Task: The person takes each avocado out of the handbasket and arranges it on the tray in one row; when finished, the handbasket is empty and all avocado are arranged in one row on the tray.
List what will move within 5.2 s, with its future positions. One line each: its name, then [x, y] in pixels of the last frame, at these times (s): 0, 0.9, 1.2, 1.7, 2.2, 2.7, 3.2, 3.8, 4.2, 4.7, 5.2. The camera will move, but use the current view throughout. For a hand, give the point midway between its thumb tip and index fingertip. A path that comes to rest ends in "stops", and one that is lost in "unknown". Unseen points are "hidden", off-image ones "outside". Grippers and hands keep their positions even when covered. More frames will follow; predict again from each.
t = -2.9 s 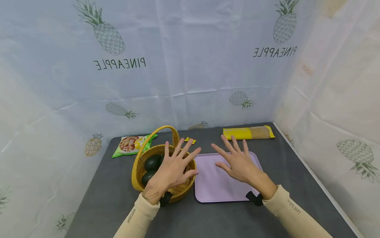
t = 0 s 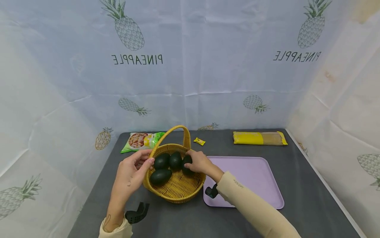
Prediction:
dark green avocado: [188, 166] [188, 165] [187, 165] [187, 162] [191, 158] [198, 155] [210, 153] [217, 164] [216, 171] [213, 177] [213, 179]
right hand: [184, 161] [182, 163] [182, 163] [182, 161] [186, 155] [195, 151] [208, 150] [215, 161] [214, 168] [210, 174] [209, 176]

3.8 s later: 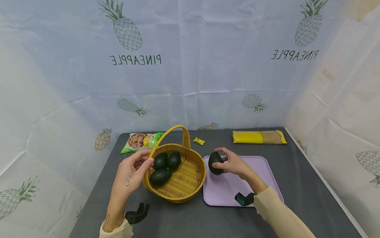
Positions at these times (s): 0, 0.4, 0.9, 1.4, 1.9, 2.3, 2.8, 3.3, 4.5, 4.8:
dark green avocado: [216, 163] [215, 170] [213, 176] stops
right hand: [214, 160] [213, 167] [209, 173] [209, 176] [210, 175] [210, 174] [211, 174] [211, 168] [184, 156] [181, 156]

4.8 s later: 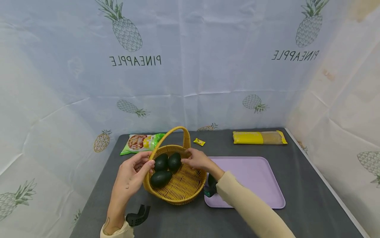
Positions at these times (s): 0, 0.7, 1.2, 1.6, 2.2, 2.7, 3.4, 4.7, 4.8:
dark green avocado: [175, 162] [175, 163] [174, 163] [174, 162] [175, 162] [175, 163] [180, 160] [204, 154] [207, 154]
right hand: [182, 158] [176, 158] [173, 158] [169, 160] [169, 164] [170, 162] [175, 157] [201, 150] [203, 150]

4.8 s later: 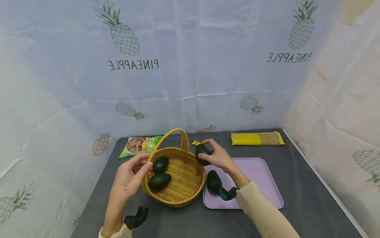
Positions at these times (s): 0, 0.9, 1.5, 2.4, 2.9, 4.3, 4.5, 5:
dark green avocado: [203, 155] [221, 162] [227, 172] [227, 182] stops
right hand: [200, 151] [220, 158] [225, 168] [227, 177] [226, 179] [228, 180] [229, 179] [228, 171]

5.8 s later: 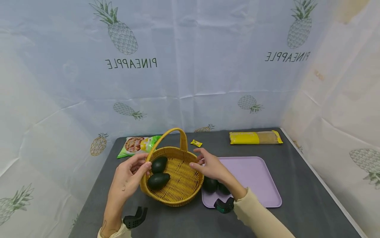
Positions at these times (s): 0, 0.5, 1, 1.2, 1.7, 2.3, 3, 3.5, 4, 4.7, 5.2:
right hand: [191, 159] [175, 164] [168, 179] [168, 183] [165, 182] [161, 178] [157, 176] [156, 175] [158, 172] [158, 175] [160, 173]

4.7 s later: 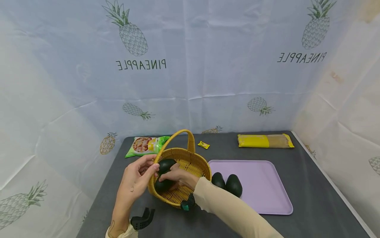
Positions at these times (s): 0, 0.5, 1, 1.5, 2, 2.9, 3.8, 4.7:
dark green avocado: [164, 184] [163, 180] [162, 179] [162, 180] [165, 179] [171, 173] [177, 168] [192, 163]
right hand: [165, 176] [168, 174] [165, 174] [165, 173] [168, 171] [168, 172] [171, 165] [187, 161]

